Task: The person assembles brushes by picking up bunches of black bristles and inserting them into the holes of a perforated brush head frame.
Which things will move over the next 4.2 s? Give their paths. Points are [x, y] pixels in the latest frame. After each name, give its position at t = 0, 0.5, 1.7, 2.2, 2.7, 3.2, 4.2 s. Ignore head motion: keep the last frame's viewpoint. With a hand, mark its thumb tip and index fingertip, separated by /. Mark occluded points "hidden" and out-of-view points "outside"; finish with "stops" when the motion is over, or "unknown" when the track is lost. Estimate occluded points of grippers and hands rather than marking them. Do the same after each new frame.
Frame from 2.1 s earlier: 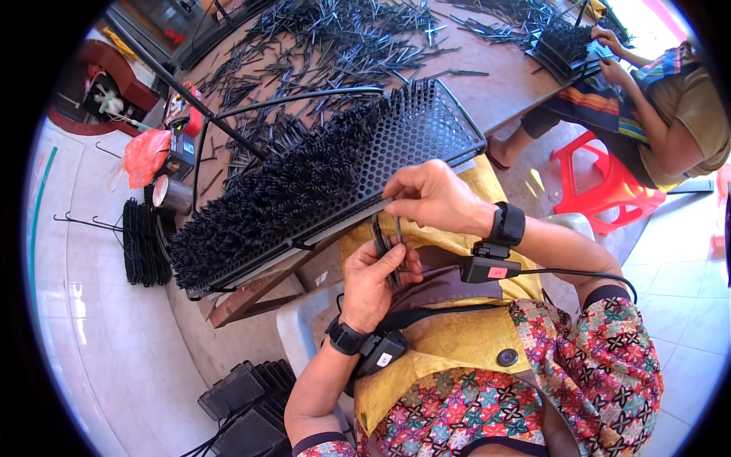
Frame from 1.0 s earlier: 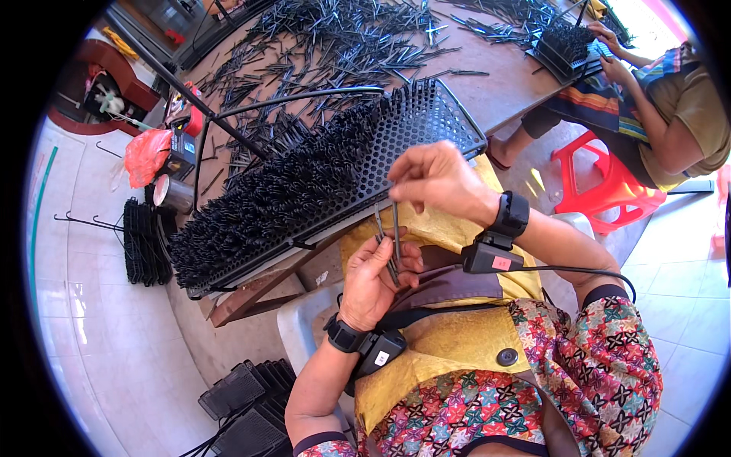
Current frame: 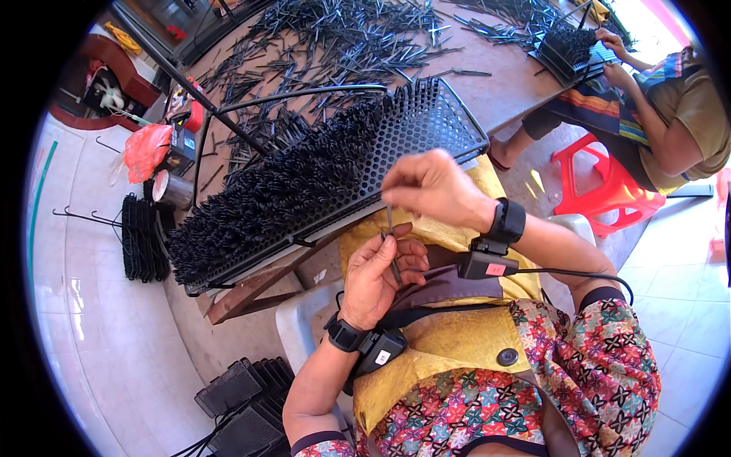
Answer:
left hand: [387, 238]/[408, 227] [384, 235]/[403, 226] [394, 241]/[409, 227] [364, 103]/[379, 96] [359, 35]/[340, 27] [367, 53]/[340, 58] [386, 96]/[382, 61]
right hand: [386, 190]/[386, 185] [369, 157]/[364, 143] [377, 181]/[359, 156] [448, 96]/[443, 75] [492, 97]/[493, 91] stops

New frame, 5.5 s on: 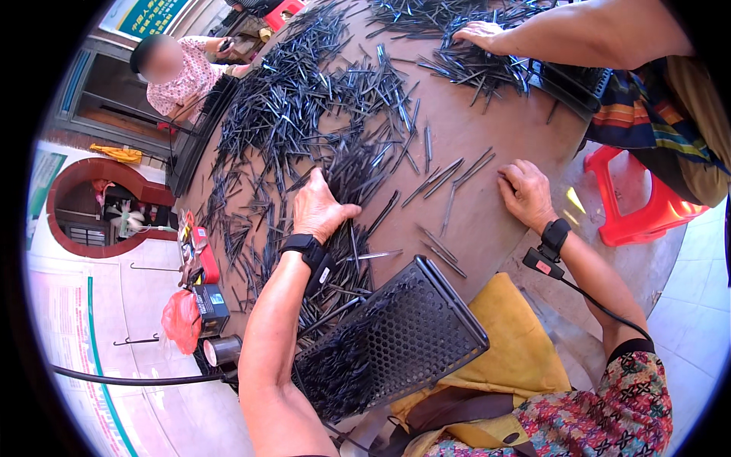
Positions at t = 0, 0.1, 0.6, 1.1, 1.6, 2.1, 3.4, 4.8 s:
large bunch of black bristles: [352, 174] [335, 173] [305, 201] [279, 199] [276, 216] [275, 214] [388, 414] [390, 406]
left hand: [355, 208]/[324, 182] [348, 200]/[313, 177] [302, 175]/[300, 169] [302, 176]/[310, 180] [269, 189]/[266, 190] [277, 193]/[274, 196] [418, 427]/[408, 397] [422, 423]/[414, 405]
right hand: [504, 180]/[506, 175] [504, 181]/[505, 175] [343, 200]/[362, 162] [331, 233]/[313, 191] [440, 211]/[439, 198] [426, 194]/[426, 178] [443, 383]/[439, 382] [371, 362]/[376, 346]

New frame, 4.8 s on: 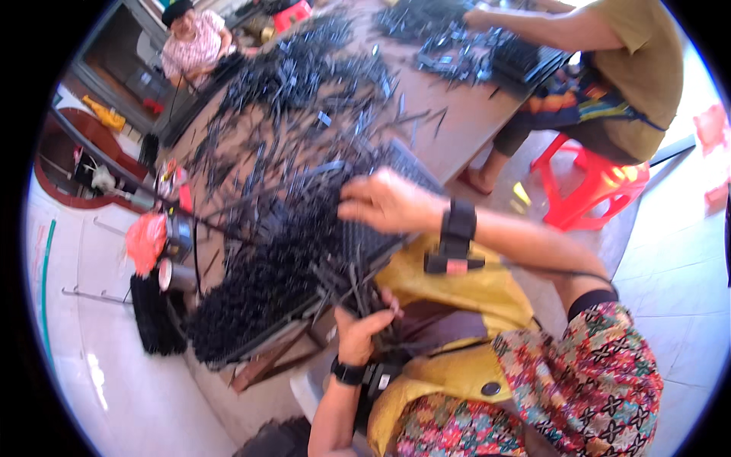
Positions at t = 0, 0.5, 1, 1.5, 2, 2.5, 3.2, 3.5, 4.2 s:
large bunch of black bristles: [356, 291] [366, 294] [373, 299] stops
single black bristle: hidden hidden hidden [397, 217] [389, 208] [380, 199] hidden hidden hidden
left hand: [390, 315]/[381, 294] [392, 316]/[382, 277] [394, 315]/[388, 275] [391, 318]/[380, 277] stops
right hand: [347, 216]/[353, 206] [377, 264]/[372, 254] [377, 264]/[379, 259] [394, 178]/[397, 183] [407, 249]/[386, 230] [391, 164]/[392, 156] [345, 157]/[345, 148] [355, 184]/[352, 177] [384, 188]/[369, 178]

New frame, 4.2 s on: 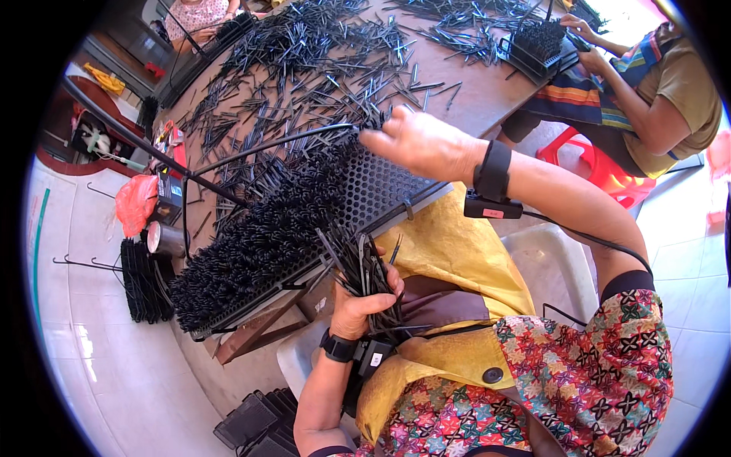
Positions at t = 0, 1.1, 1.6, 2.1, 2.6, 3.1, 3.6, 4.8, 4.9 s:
large bunch of black bristles: [365, 272] [350, 274] [370, 282] [377, 281] [380, 277] [378, 276] [379, 274] [387, 271] [387, 270]
single black bristle: hidden hidden [404, 245] [390, 126] [345, 94] [340, 108] [344, 94] hidden hidden
left hand: [393, 300]/[382, 252] [381, 304]/[369, 248] [400, 317]/[392, 258] [404, 310]/[400, 255] [407, 306]/[401, 255] [406, 304]/[399, 254] [407, 299]/[398, 253] [417, 297]/[403, 253] [417, 297]/[403, 252]
right hand: [393, 154]/[378, 142] [360, 189]/[377, 182] [407, 229]/[403, 225] [393, 119]/[399, 101] [358, 128]/[353, 111] [360, 135]/[358, 127] [357, 126]/[364, 121] [390, 205]/[382, 200] [391, 198]/[383, 193]

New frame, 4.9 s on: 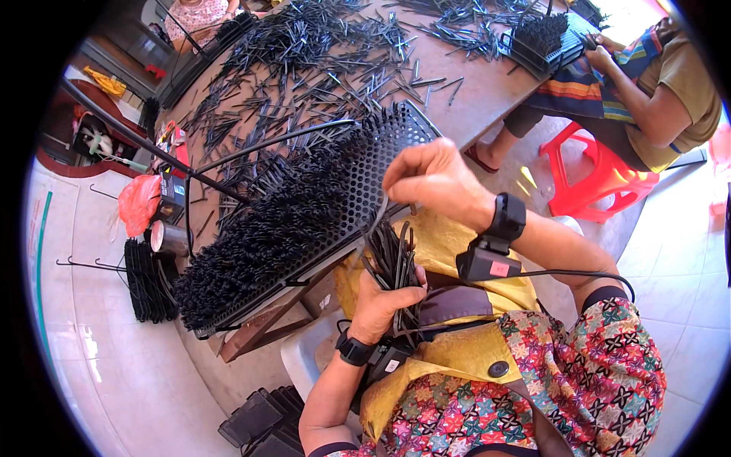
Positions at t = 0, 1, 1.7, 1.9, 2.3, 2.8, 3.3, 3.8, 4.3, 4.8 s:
single black bristle: hidden hidden hidden hidden hidden hidden hidden hidden [408, 240] [398, 119]
left hand: [421, 292]/[407, 248] [419, 291]/[406, 250] [418, 291]/[407, 260] [418, 293]/[409, 258] [417, 298]/[408, 252] [420, 300]/[411, 253] [418, 300]/[406, 250] [414, 301]/[411, 263] stops
right hand: [394, 193]/[386, 188] [350, 139]/[348, 130] [397, 227]/[401, 222] [395, 229]/[397, 220] [407, 197]/[409, 196] [391, 98]/[400, 96] [366, 137]/[381, 126] [404, 254]/[404, 242] [408, 217]/[410, 218] [404, 100]/[410, 97]

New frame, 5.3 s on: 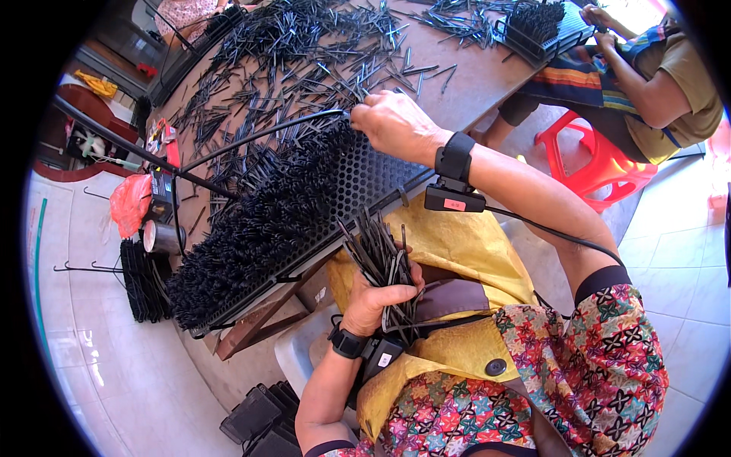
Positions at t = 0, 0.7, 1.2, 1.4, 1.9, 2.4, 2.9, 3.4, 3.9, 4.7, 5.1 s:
single black bristle: hidden hidden [384, 166] [385, 155] [364, 151] stops
left hand: [413, 292]/[406, 249] [426, 296]/[414, 252] [421, 294]/[413, 245] [418, 295]/[411, 246] [414, 296]/[408, 247] [408, 296]/[401, 251] [405, 293]/[407, 269] [401, 290]/[400, 251] [405, 289]/[406, 250] stops
right hand: [355, 126]/[360, 119] [369, 223]/[373, 220] [387, 127]/[391, 133] [385, 120]/[405, 115] [397, 205]/[377, 177] [394, 194]/[394, 185] [405, 199]/[400, 185] [397, 247]/[387, 221] [407, 247]/[401, 224] [360, 98]/[357, 82] [356, 103]/[349, 87]

